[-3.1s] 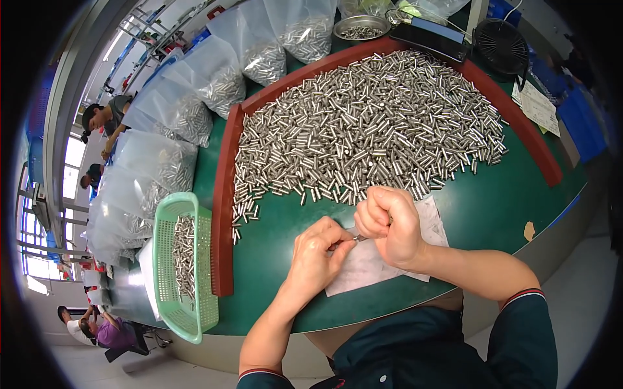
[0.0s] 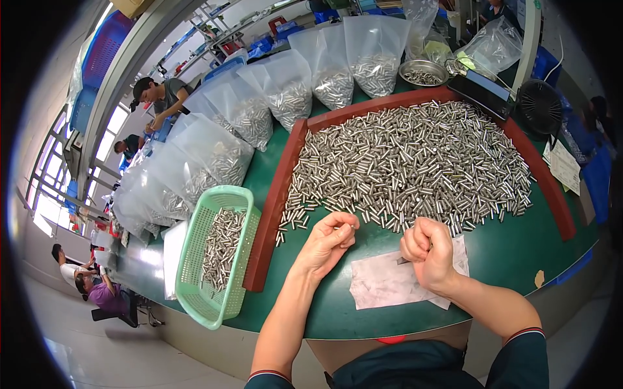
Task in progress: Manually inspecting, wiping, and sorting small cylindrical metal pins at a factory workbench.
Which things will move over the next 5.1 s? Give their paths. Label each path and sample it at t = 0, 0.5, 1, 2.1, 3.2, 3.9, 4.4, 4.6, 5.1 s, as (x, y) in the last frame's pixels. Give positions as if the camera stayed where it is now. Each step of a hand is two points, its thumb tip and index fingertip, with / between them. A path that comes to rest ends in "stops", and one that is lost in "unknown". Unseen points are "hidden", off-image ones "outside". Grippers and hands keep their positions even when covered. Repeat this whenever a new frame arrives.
small cylindrical metal pin: (351, 227) (351, 225) (348, 229) (389, 265) (382, 250) (358, 229) hidden hidden hidden
left hand: (345, 227)/(348, 222) (345, 225)/(349, 223) (343, 225)/(352, 229) (380, 268)/(376, 268) (379, 253)/(375, 249) (347, 223)/(361, 225) (354, 224)/(361, 214) (353, 225)/(360, 216) (359, 232)/(360, 226)

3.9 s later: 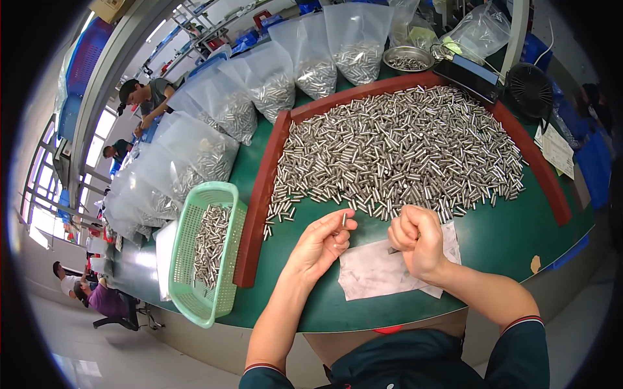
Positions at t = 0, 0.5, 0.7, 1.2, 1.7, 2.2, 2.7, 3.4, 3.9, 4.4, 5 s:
small cylindrical metal pin: hidden hidden hidden hidden (341, 208) (331, 206) (332, 201) (336, 209) (357, 228) (380, 258) hidden
left hand: (333, 214)/(348, 215) (341, 214)/(347, 204) (341, 215)/(347, 206) (347, 222)/(347, 216) (342, 212)/(339, 208) (330, 211)/(329, 205) (324, 203)/(330, 204) (333, 214)/(340, 211) (360, 235)/(360, 226) (377, 262)/(372, 258) unknown

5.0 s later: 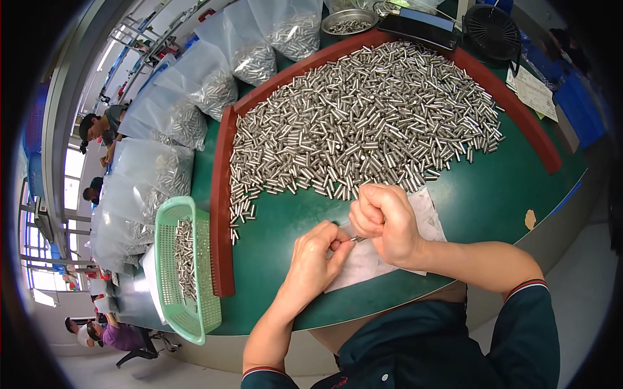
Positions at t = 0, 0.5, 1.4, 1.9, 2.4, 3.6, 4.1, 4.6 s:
small cylindrical metal pin: hidden hidden hidden hidden hidden (292, 203) (295, 218) (306, 216)
right hand: (365, 191)/(380, 220) (354, 203)/(372, 229) (368, 182)/(386, 207) unknown

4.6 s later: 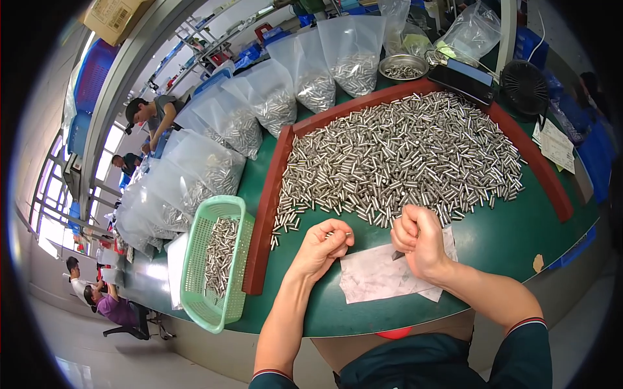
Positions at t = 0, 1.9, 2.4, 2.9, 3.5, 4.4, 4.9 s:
small flat metal blade tool: (398, 255) hidden (385, 256) hidden hidden (393, 252) (391, 252)
small cylindrical metal pin: (347, 234) (375, 260) (375, 260) (374, 261) (376, 259) (339, 203) hidden
left hand: (342, 233)/(347, 234) (370, 263)/(361, 264) (370, 264)/(361, 264) (369, 264)/(360, 264) (371, 262)/(362, 261) (334, 203)/(342, 198) (307, 195)/(318, 206)

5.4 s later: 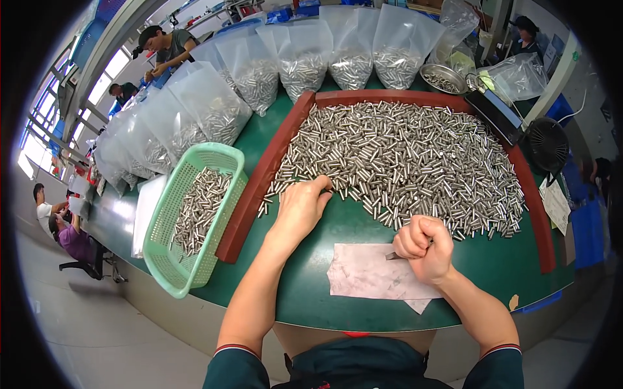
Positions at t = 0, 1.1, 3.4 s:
small cylindrical metal pin: (328, 191) (358, 200) hidden
left hand: (327, 196)/(325, 188) (351, 200)/(356, 197) (338, 186)/(328, 186)

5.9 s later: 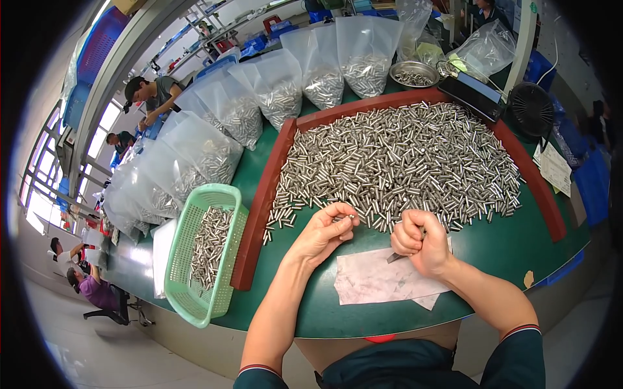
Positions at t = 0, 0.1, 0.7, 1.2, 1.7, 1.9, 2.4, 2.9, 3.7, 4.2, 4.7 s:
small cylindrical metal pin: (349, 217) (349, 216) (375, 259) (378, 262) (378, 262) (379, 262) (357, 238) (332, 211) hidden hidden hidden
small cylindrical metal pin: hidden hidden hidden hidden hidden hidden hidden hidden (310, 204) (328, 204) (348, 213)
left hand: (348, 221)/(350, 215) (347, 219)/(349, 214) (375, 264)/(371, 256) (373, 265)/(365, 263) (375, 266)/(364, 263) (374, 265)/(364, 264) (376, 263)/(365, 262) (324, 210)/(332, 211) (309, 203)/(308, 203) (322, 206)/(322, 211) (340, 214)/(346, 211)

